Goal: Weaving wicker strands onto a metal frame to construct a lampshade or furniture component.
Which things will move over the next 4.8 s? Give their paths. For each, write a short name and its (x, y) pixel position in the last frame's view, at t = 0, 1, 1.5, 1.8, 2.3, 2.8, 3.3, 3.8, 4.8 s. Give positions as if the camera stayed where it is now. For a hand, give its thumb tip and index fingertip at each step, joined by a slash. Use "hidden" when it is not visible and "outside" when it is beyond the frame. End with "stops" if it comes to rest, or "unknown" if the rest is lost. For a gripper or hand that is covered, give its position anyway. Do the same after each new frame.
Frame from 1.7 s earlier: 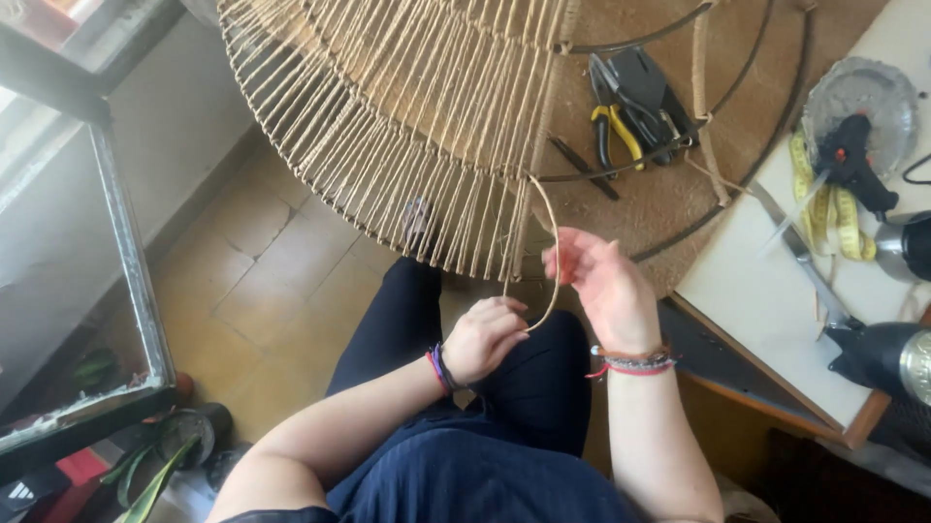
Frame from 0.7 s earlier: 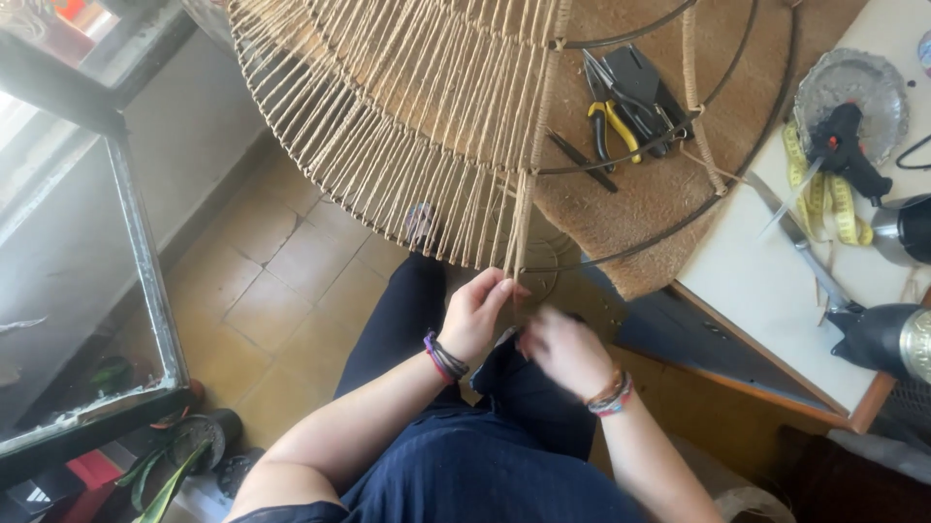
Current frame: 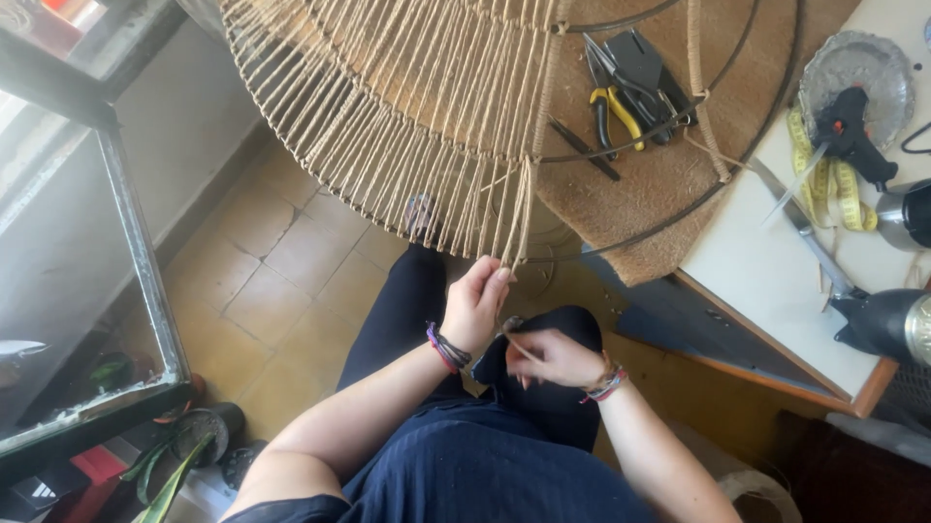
long tan wicker strand: (503, 312) (515, 266) (515, 283) (515, 303) (520, 293) (513, 290) (554, 276) (537, 277) (557, 263)
left hand: (504, 271)/(513, 281) (506, 269)/(515, 285) (511, 267)/(513, 310) (520, 275)/(531, 293) (504, 266)/(530, 294) (515, 270)/(503, 314) (523, 297)/(495, 305) (518, 278)/(517, 306) (524, 305)/(492, 303)
right hand: (509, 369)/(514, 371) (534, 263)/(526, 252) (538, 340)/(535, 339) (542, 325)/(530, 340) (523, 332)/(539, 344) (522, 337)/(528, 338) (557, 286)/(530, 262) (546, 289)/(533, 231) (595, 273)/(549, 248)

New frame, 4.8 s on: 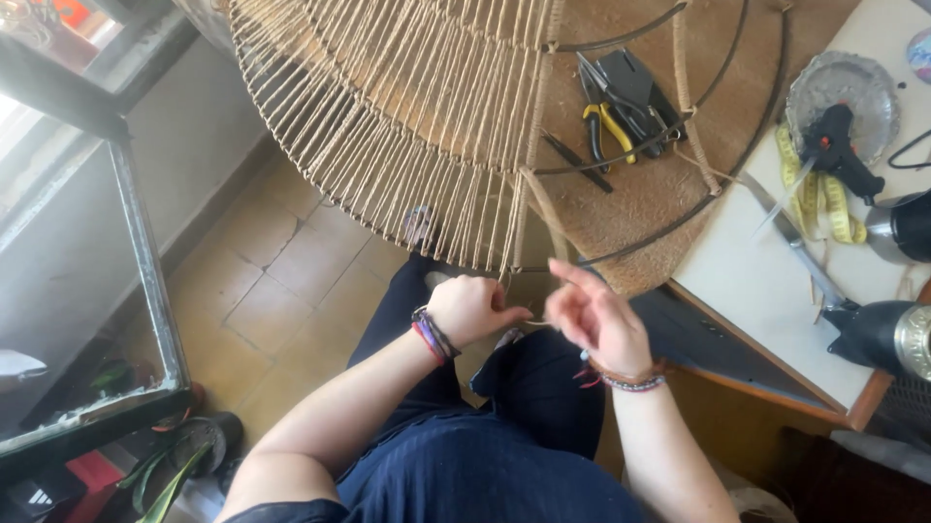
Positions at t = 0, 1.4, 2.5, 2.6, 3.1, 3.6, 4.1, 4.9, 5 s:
long tan wicker strand: (560, 276) (538, 302) (518, 163) (519, 151) (535, 73) (537, 51) (577, 75) (571, 84) (547, 142)
left hand: (527, 316)/(495, 314) (509, 299)/(495, 242) (515, 243)/(509, 209) (528, 254)/(511, 211) (551, 70)/(541, 56) (549, 4)/(536, 20) (585, 92)/(574, 118) (551, 123)/(537, 126) (540, 89)/(556, 117)
right hand: (599, 287)/(553, 261) (545, 328)/(539, 326) (518, 127)/(540, 134) (520, 102)/(525, 103) (529, 46)/(526, 37) (533, 67)/(526, 54) (578, 43)/(571, 72) (591, 63)/(569, 89) (565, 185)/(575, 208)

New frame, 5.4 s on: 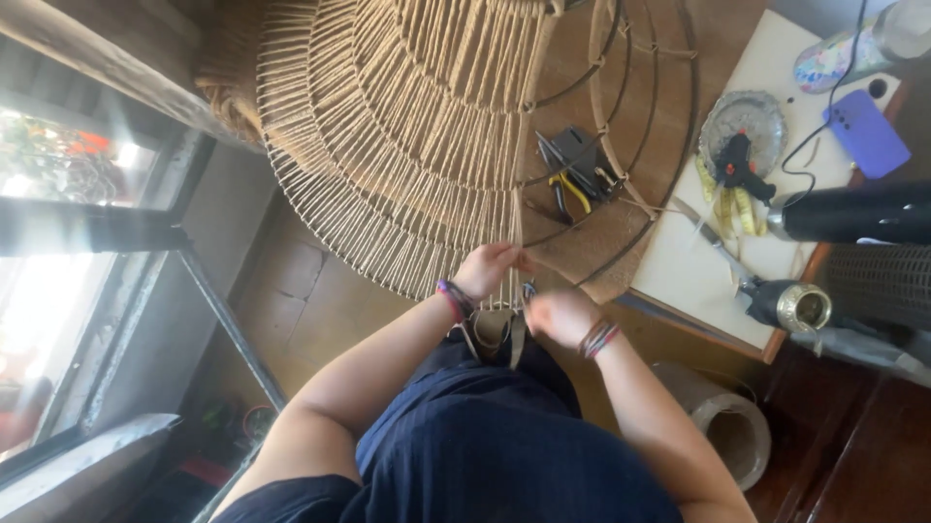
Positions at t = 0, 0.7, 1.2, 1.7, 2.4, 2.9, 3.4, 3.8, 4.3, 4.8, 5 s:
long tan wicker strand: (521, 283) (528, 274) (530, 241) (509, 257) (535, 266) (547, 242) (546, 228) (545, 238) (502, 272) (512, 263) (553, 222)
left hand: (520, 249)/(527, 263) (505, 237)/(522, 259) (518, 264)/(500, 252) (501, 248)/(494, 247) (504, 239)/(518, 253) (522, 267)/(514, 261) (517, 277)/(508, 252) (521, 269)/(511, 261) (501, 240)/(519, 256) (502, 248)/(512, 254) (526, 268)/(514, 254)
right hand: (528, 317)/(535, 326) (533, 308)/(547, 324) (536, 222)/(520, 247) (525, 266)/(514, 276) (546, 328)/(552, 332) (549, 274)/(536, 261) (564, 237)/(533, 236) (569, 249)/(548, 252) (539, 311)/(545, 325) (548, 307)/(551, 318) (583, 235)/(550, 228)

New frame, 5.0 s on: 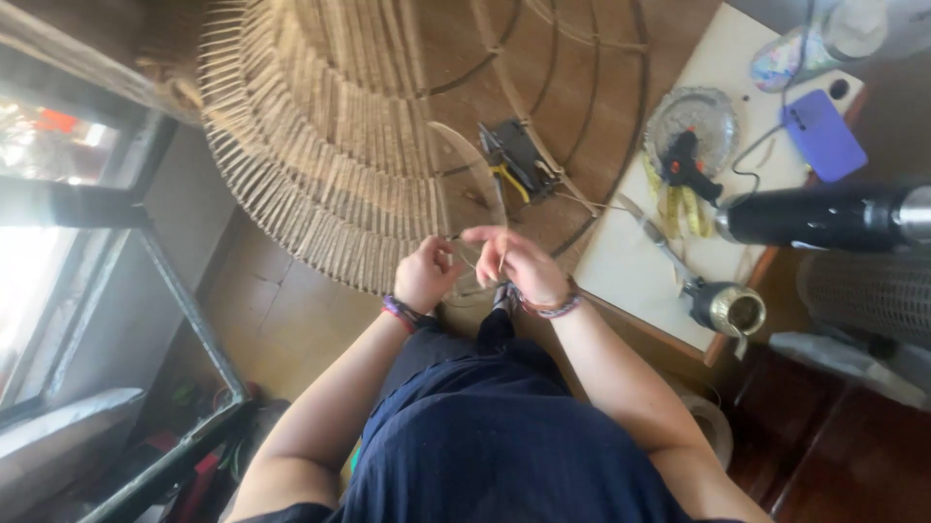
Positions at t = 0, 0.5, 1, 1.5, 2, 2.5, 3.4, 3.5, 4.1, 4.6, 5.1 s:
long tan wicker strand: (495, 218) (463, 257) stops
metal table knife: (655, 232) (677, 234) (670, 240) (645, 260) (373, 109) (328, 49) (326, 60) (330, 62) (320, 11) (338, 55) (337, 28)
left hand: (460, 268)/(448, 253) (459, 273)/(426, 284) (592, 277)/(601, 260) (500, 215)/(506, 205) outside outside outside outside outside outside outside
right hand: (501, 237)/(470, 229) (655, 267)/(670, 254) (654, 263)/(661, 253) (650, 273)/(648, 264) (434, 172)/(429, 154) (408, 134)/(417, 124) (392, 117)/(406, 94) (392, 116)/(407, 96) (407, 105)/(421, 114) (397, 109)/(415, 92) (400, 114)/(417, 90)

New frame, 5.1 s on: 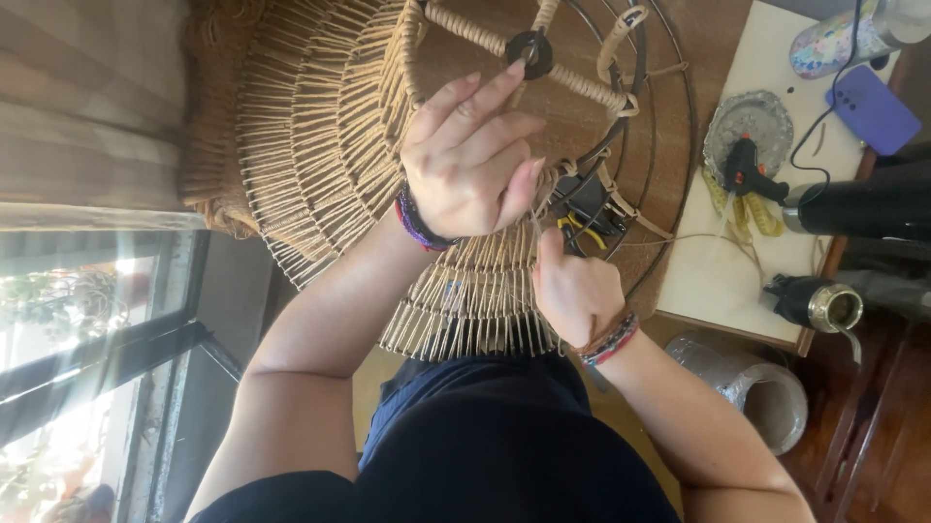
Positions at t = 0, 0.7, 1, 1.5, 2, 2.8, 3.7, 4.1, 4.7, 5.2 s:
long tan wicker strand: (553, 331) (553, 331) (553, 331) (553, 331) (553, 331) (553, 331) (539, 305) (536, 300) (522, 266) (539, 230)
metal table knife: (557, 276) (567, 283) (571, 269) (577, 282) (594, 272) (646, 279) (668, 176) (636, 240) stops
left hand: (541, 152)/(530, 154) (542, 148)/(534, 159) (543, 148)/(533, 155) (542, 148)/(542, 148) (551, 154)/(531, 155) (538, 288)/(535, 287) (548, 319)/(545, 291) (547, 345)/(546, 325) (527, 345)/(521, 328) (558, 345)/(557, 320)
right hand: (539, 261)/(555, 238) (538, 253)/(541, 237) (563, 253)/(574, 250) (542, 249)/(549, 237) (572, 281)/(573, 263) (622, 285)/(628, 277) (651, 176)/(671, 169) (637, 214)/(630, 213) (519, 272)/(503, 273) (515, 247)/(513, 236)

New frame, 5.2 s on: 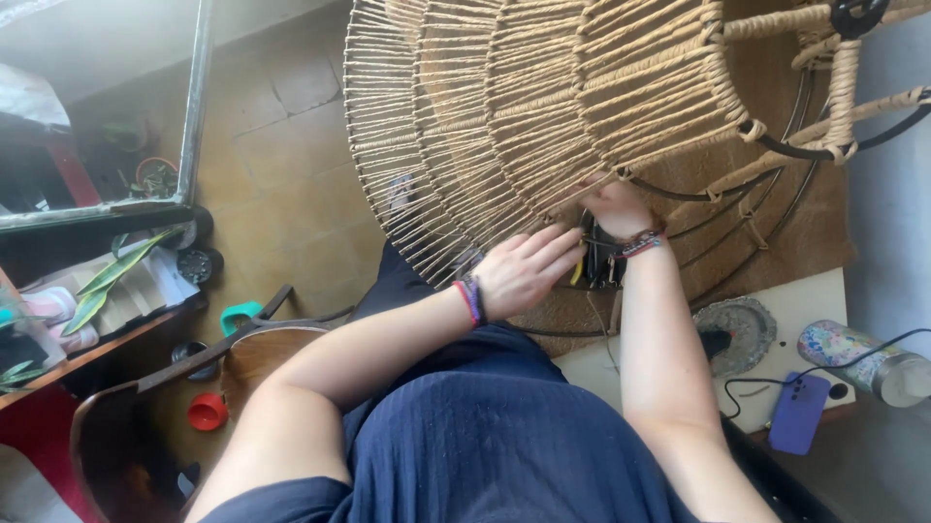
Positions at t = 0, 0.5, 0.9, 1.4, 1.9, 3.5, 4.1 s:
long tan wicker strand: (575, 221) (601, 212) (625, 161) (628, 156) (659, 155) (621, 246) (567, 249)
left hand: (554, 264)/(582, 245) (555, 278)/(597, 239) (630, 169)/(644, 148) (673, 140)/(646, 132) (668, 176)/(650, 180) (546, 192)/(569, 215) (512, 226)/(549, 237)
right hand: (572, 194)/(577, 189) (602, 163)/(589, 162) (632, 152)/(649, 119) (664, 135)/(655, 111) (674, 144)/(684, 125) (481, 290)/(472, 297) (493, 324)/(484, 322)

